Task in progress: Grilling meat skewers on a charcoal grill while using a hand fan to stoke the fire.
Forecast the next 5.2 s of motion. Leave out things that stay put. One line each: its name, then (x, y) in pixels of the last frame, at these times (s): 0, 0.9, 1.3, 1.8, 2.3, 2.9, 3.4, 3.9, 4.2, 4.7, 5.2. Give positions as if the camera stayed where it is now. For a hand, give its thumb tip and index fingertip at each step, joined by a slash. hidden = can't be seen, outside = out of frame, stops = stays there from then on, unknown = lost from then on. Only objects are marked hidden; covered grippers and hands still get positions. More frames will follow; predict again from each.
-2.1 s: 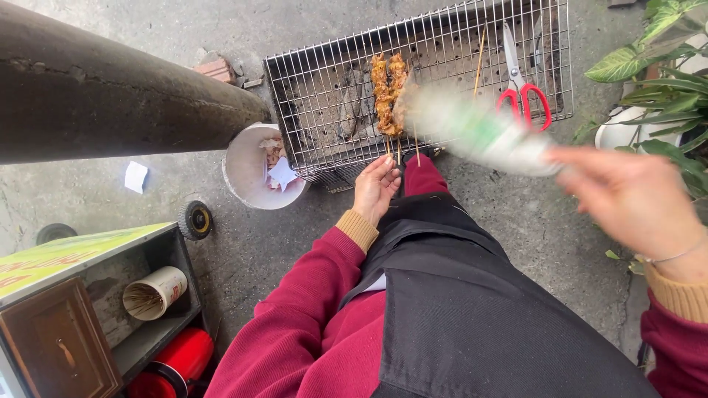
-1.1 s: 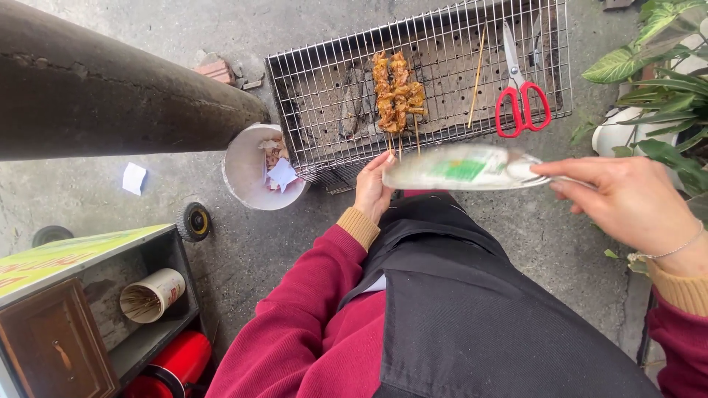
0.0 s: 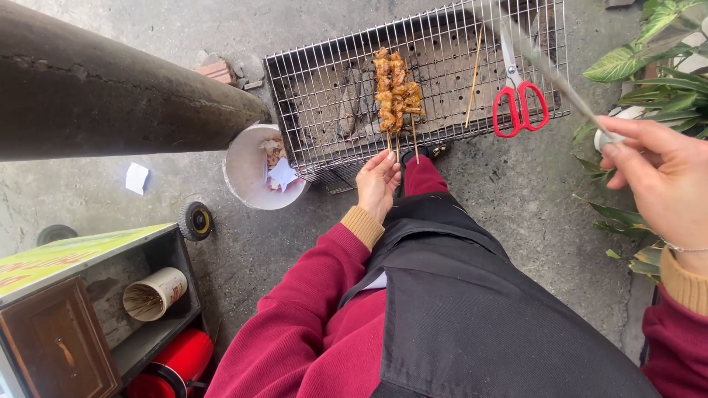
green and white hand fan: (535, 57) (481, 152) (532, 65) (493, 151) (559, 82) (541, 71) (481, 152) (545, 90) (557, 66) (493, 140) (532, 74)
long meat skewer: (385, 93) (384, 94) (384, 94) (384, 94) (384, 94) (384, 94) (384, 94) (387, 93) (385, 90) (379, 89) (370, 94)
left hand: (394, 156)/(389, 151) (397, 160)/(393, 157) (421, 164)/(420, 158) (417, 171)/(417, 164) (419, 169)/(421, 165) (406, 161)/(400, 156) (401, 159)/(399, 155) (387, 158)/(381, 153) (386, 156)/(382, 152) (391, 155)/(391, 151) (390, 156)/(391, 153)
right hand: (608, 142)/(598, 118) (580, 182)/(561, 162) (609, 150)/(597, 125) (585, 185)/(569, 163) (613, 152)/(607, 128) (610, 151)/(601, 127) (575, 184)/(557, 163) (604, 162)/(594, 138) (618, 149)/(613, 130) (588, 177)/(572, 157) (597, 159)/(588, 138)

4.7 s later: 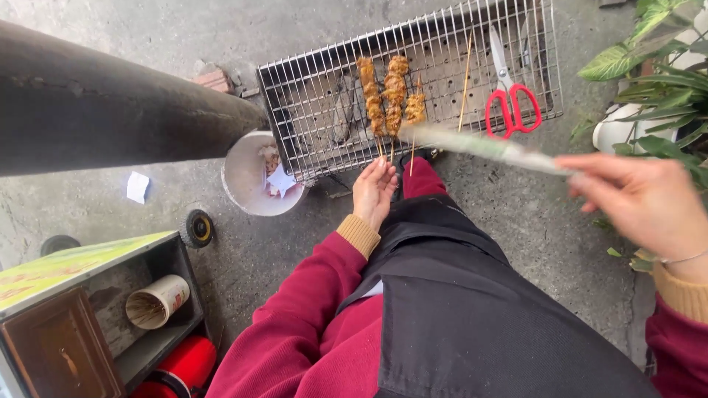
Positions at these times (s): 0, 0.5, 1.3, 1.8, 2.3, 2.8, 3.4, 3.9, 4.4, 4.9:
green and white hand fan: (482, 147) (517, 82) (454, 218) (517, 88) (470, 171) (527, 133) (473, 159) (491, 128) (487, 136) (530, 82)
long meat skewer: (395, 97) (393, 101) (394, 99) (386, 101) (386, 100) (388, 100) (378, 100) stops
right hand: (577, 183)/(560, 163) (584, 164)/(575, 144) (542, 215)/(520, 203) (593, 161)/(579, 136) (561, 192)/(544, 173) (577, 168)/(563, 148) (562, 195)/(544, 175) (582, 169)/(567, 148) (576, 176)/(560, 158) (599, 157)/(594, 135)

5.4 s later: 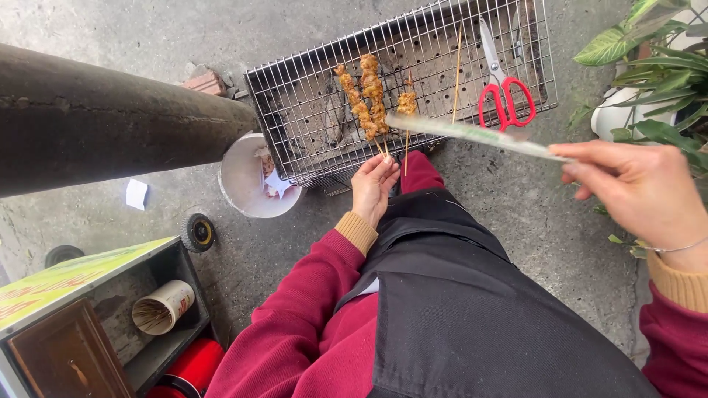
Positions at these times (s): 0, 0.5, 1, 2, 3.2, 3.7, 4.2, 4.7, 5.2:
green and white hand fan: (470, 134) (487, 100) (481, 124) (553, 124) (364, 98) (323, 184) (287, 142) (352, 197) (345, 183)
short meat skewer: (407, 106) (407, 106) (407, 106) (396, 102) hidden (395, 103) (395, 100) (392, 74) (390, 73)
left hand: (390, 159)/(386, 154) (387, 161)/(386, 160) (383, 160)/(384, 161) (402, 167)/(401, 163) (434, 215)/(433, 169) (293, 231)/(300, 217) (254, 230)/(270, 206) (288, 239)/(310, 223) (284, 235)/(305, 218)
right hand: (569, 168)/(554, 151) (571, 158)/(557, 140) (577, 157)/(563, 137) (606, 149)/(590, 126) (435, 179)/(429, 181) (398, 167)/(392, 163) (404, 158)/(402, 154) (409, 132)/(405, 129) (408, 129)/(408, 129)

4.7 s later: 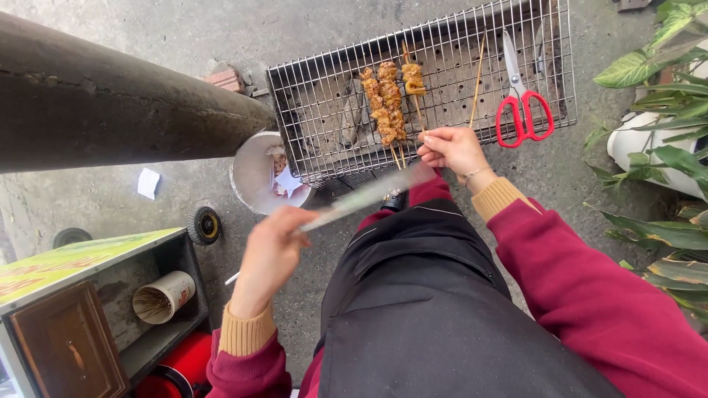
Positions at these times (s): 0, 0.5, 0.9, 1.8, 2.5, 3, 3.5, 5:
green and white hand fan: (365, 197) (359, 183) (354, 198) (297, 147) (278, 134) (290, 144) (287, 143) (293, 148)
left hand: (298, 234)/(322, 219) (294, 230)/(317, 214) (288, 227)/(309, 217) (260, 214)/(270, 196) (250, 216)/(258, 199) (259, 218)/(268, 205) (255, 216)/(263, 196) (261, 219)/(268, 201)
right hand: (425, 138)/(421, 135) (425, 136)/(424, 136) (426, 161)/(426, 165) (408, 165)/(405, 165) (391, 165)/(387, 167) stops

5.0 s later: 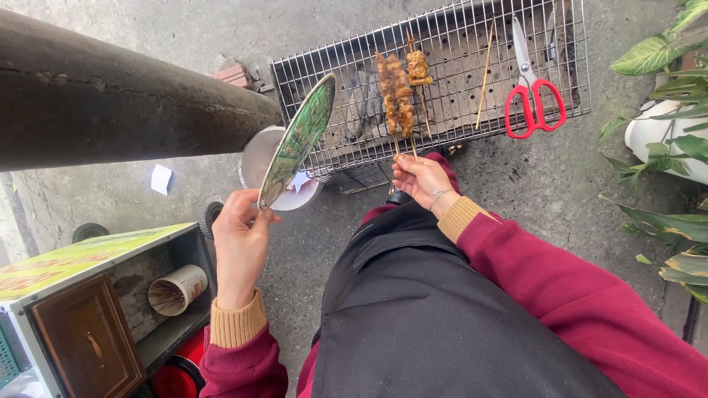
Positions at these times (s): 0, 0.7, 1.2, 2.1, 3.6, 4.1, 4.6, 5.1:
green and white hand fan: (297, 140) (337, 163) (330, 154) (312, 133) (300, 122) (352, 186) (377, 186) (329, 131)
left hand: (266, 212)/(272, 194) (281, 215)/(296, 198) (281, 209)/(293, 191) (276, 205)/(285, 183) (265, 196)/(275, 176) (300, 217)/(314, 203) (312, 220)/(327, 207) (278, 205)/(288, 191)
right hand: (398, 157)/(396, 157) (403, 153)/(399, 155) (408, 153)/(407, 161) (409, 154)/(411, 153) (400, 159)/(402, 157) (398, 161)/(401, 159) (413, 180)/(416, 171) (432, 187)/(432, 179)

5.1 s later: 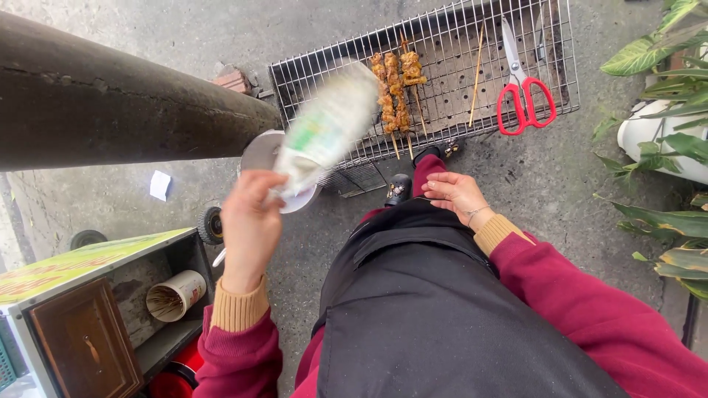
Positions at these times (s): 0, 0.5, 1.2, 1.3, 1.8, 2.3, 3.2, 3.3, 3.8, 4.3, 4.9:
green and white hand fan: (326, 127) (327, 125) (369, 188) (367, 191) (369, 195) (338, 156) (351, 173) (357, 183) (338, 165) (355, 169) (377, 194)
bare bamboo stick: (476, 74) (476, 74) (476, 74) (476, 74) (476, 74) (476, 74) (463, 27) (447, 28) (441, 21) (483, 37) (477, 67)
left hand: (277, 199)/(287, 185) (279, 193)/(285, 179) (303, 215)/(318, 206) (302, 214)/(315, 203) (303, 222)/(320, 211) (285, 212)/(296, 196) (281, 219)/(300, 204) (287, 223)/(303, 205) (276, 217)/(292, 201) (289, 214)/(304, 199) (307, 215)/(325, 205)
right hand: (427, 184)/(428, 176) (433, 182)/(432, 176) (434, 180)/(433, 176) (435, 180)/(434, 175) (433, 181)/(431, 176) (441, 169)/(438, 164) (441, 42)/(440, 44) (429, 41)/(428, 43) (419, 47)/(417, 50) (473, 54)/(465, 60) (429, 166)/(425, 164)

